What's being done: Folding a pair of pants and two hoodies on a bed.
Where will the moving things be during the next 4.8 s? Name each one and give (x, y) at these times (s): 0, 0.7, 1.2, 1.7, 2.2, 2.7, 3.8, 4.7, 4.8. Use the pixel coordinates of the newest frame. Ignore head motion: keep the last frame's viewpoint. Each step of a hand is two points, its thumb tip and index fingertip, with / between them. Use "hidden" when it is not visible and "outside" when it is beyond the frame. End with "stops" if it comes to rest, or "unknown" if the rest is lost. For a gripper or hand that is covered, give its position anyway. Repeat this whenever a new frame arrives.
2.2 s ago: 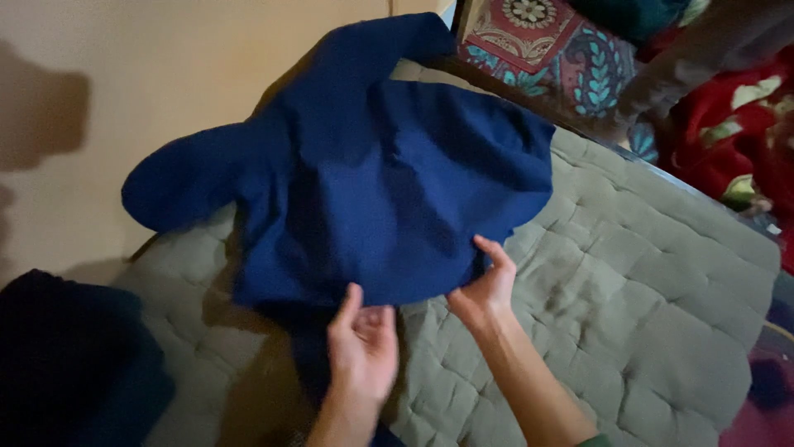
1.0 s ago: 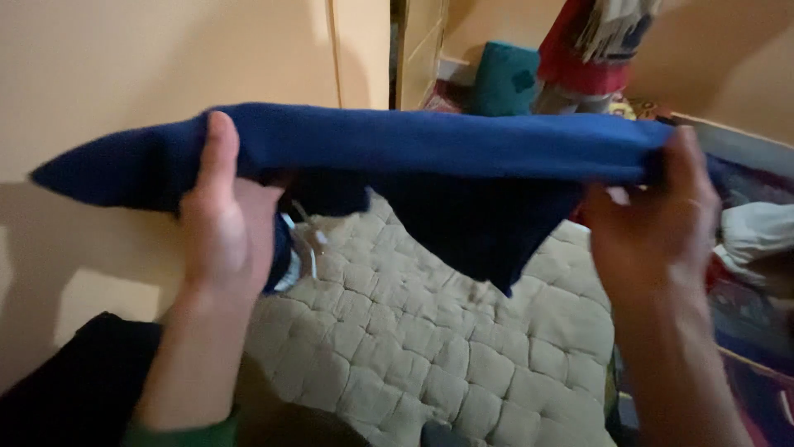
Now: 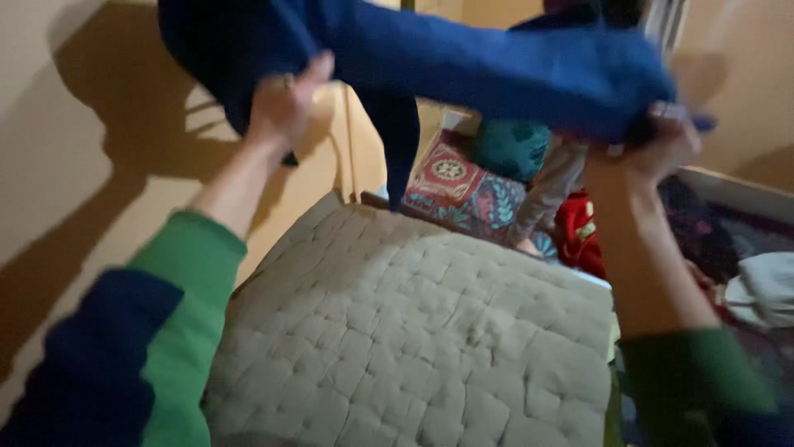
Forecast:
blue hoodie with white drawstrings: (434, 62) (390, 310) (387, 320) (377, 322) (371, 303) (379, 312) (376, 313) (380, 306) (380, 306)
left hand: (328, 57)/(308, 109) (328, 368)/(327, 397) (395, 390)/(394, 395) (251, 305)/(247, 295) (379, 299)/(373, 282) (378, 300)/(373, 283) (388, 328)/(385, 309) (386, 319)/(383, 299) (385, 316)/(383, 298)
right hand: (660, 119)/(669, 127) (504, 364)/(511, 372) (491, 356)/(493, 332) (412, 335)/(416, 316) (472, 284)/(484, 281) (498, 291)/(514, 299) (537, 378)/(548, 367) (438, 305)/(441, 290) (417, 296)/(414, 281)

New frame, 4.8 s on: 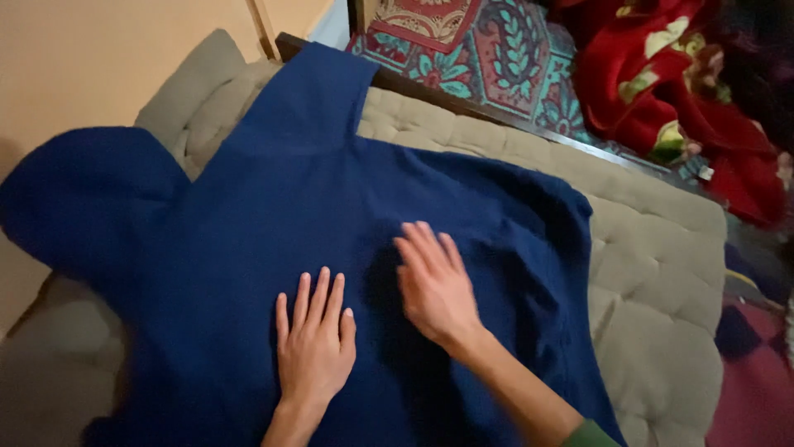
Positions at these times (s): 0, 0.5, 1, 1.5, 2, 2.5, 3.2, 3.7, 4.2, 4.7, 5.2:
blue hoodie with white drawstrings: (341, 261) (341, 261) (343, 272) (344, 293) (346, 307) (339, 314) (348, 301) (349, 327) (336, 318) (332, 317) (348, 325)
left hand: (348, 313)/(340, 276) (341, 292)/(333, 255) (384, 175)/(400, 140) (349, 200)/(350, 198) (344, 356)/(354, 300) (413, 281)/(410, 243) (223, 304)/(215, 300) (201, 282)/(186, 277) (182, 246)/(174, 251) (272, 258)/(262, 227) (238, 363)/(246, 353)
right hand: (404, 270)/(397, 241) (483, 182)/(485, 152) (525, 226)/(510, 213) (549, 282)/(543, 257) (568, 351)/(539, 307) (523, 279)/(550, 244) (334, 200)/(364, 203) outside (371, 274)/(375, 233) (372, 280)/(378, 235) (353, 373)/(376, 309)

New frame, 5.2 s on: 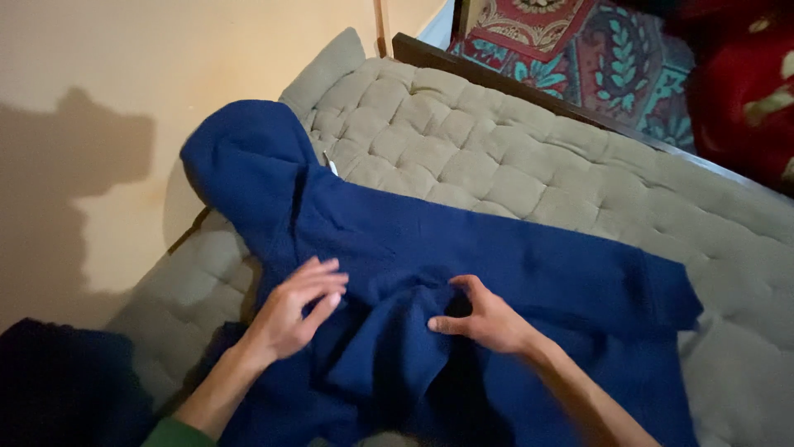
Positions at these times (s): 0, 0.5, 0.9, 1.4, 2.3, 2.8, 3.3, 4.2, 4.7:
blue hoodie with white drawstrings: (428, 292) (438, 303) (439, 289) (426, 283) (416, 284) (419, 275) (406, 277) (395, 283) (395, 283)
left hand: (340, 299)/(346, 294) (341, 268)/(345, 262) (357, 215)/(354, 207) (342, 212)/(342, 197) (305, 210)/(320, 202) (407, 235)/(403, 212) (448, 260)/(407, 216) (450, 252)/(443, 217) (488, 371)/(481, 319)
right hand: (431, 330)/(454, 284) (615, 290)/(638, 280) (649, 279)/(687, 263) (431, 294)/(442, 280) (401, 303)/(402, 316) (426, 308)/(440, 322) (617, 255)/(631, 267) (593, 255)/(628, 228) outside/(523, 394)

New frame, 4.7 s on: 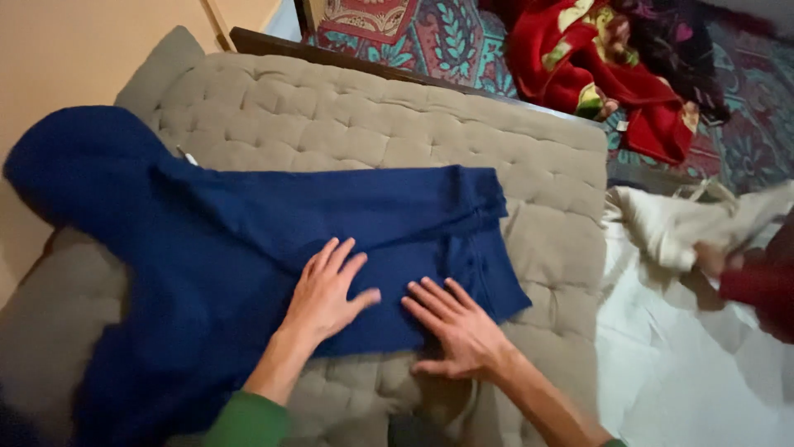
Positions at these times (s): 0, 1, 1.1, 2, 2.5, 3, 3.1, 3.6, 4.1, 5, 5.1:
blue hoodie with white drawstrings: (285, 255) (272, 234) (270, 222) (273, 222) (274, 218) (234, 212) (228, 209) (259, 206) (269, 211) (257, 212) (257, 212)
left hand: (377, 295)/(364, 257) (240, 269)/(231, 261) (237, 235)/(225, 229) (325, 223)/(314, 195) (220, 223)/(214, 243) (155, 197)/(195, 190) (215, 209)/(230, 228) (165, 233)/(195, 214) (215, 229)/(200, 224) (166, 234)/(125, 253) (234, 211)/(234, 209)
right hand: (415, 373)/(403, 300) (497, 264)/(481, 263) (492, 225)/(468, 214) (430, 195)/(438, 163) (245, 255)/(260, 258) (254, 139)/(254, 145) (239, 66)/(249, 83) (366, 133)/(355, 118) (451, 182)/(463, 176) (462, 188)/(459, 155) (388, 190)/(379, 182)

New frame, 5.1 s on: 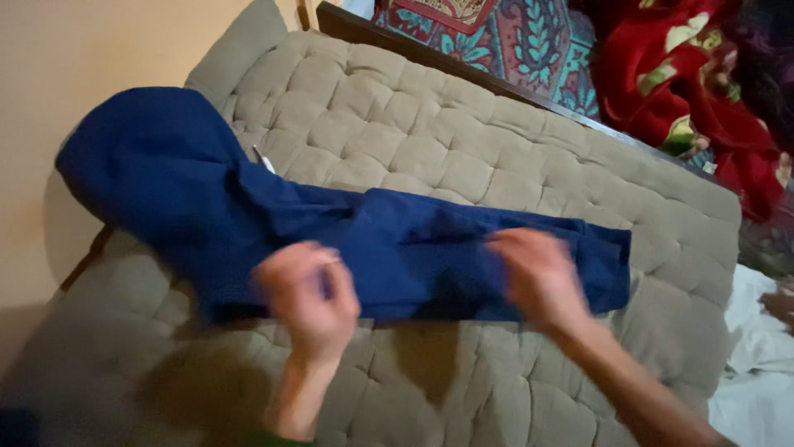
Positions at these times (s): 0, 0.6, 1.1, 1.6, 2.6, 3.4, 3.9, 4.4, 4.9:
blue hoodie with white drawstrings: (341, 248) (341, 248) (341, 248) (365, 246) (455, 281) (634, 313) (614, 317) (552, 280) (497, 258)
left hand: (329, 258)/(333, 262) (347, 244)/(330, 213) (429, 277)/(440, 242) (431, 282)/(436, 262) (385, 272)/(363, 264) (705, 358)/(705, 363) (572, 274)/(547, 256) (491, 342)/(476, 297) (437, 346)/(407, 341)
right hand: (505, 252)/(492, 239) (455, 252)/(476, 206) (607, 288)/(595, 285) (599, 272)/(611, 288) (577, 352)/(572, 306) (541, 339)/(554, 320) (642, 425)/(652, 409) (647, 283)/(625, 259) (497, 347)/(515, 333)

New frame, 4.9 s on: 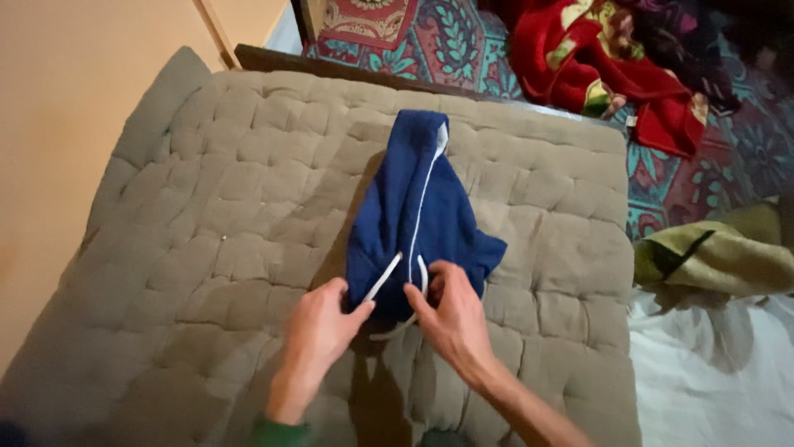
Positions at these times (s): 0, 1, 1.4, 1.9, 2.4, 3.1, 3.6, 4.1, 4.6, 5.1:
blue hoodie with white drawstrings: (416, 223) (419, 229) (420, 223) (420, 227) (416, 227) (416, 233) (408, 226) (414, 250) (405, 267) (409, 260)
left hand: (368, 303)/(342, 305) (394, 423)/(381, 426) (399, 284)/(387, 289) (421, 265)/(398, 226) (426, 252)/(392, 208) (415, 196)/(376, 197) (315, 233)/(305, 222) (317, 273)/(321, 263) (312, 299)/(322, 290) (399, 253)/(404, 218)
right hand: (410, 289)/(428, 276) (411, 283)/(431, 267) (426, 305)/(429, 284) (406, 210)/(427, 210) (425, 230)/(430, 224) (414, 212)/(419, 201) (498, 232)/(506, 213) (499, 279)/(510, 269) (501, 299)/(486, 285) (424, 249)/(419, 215)

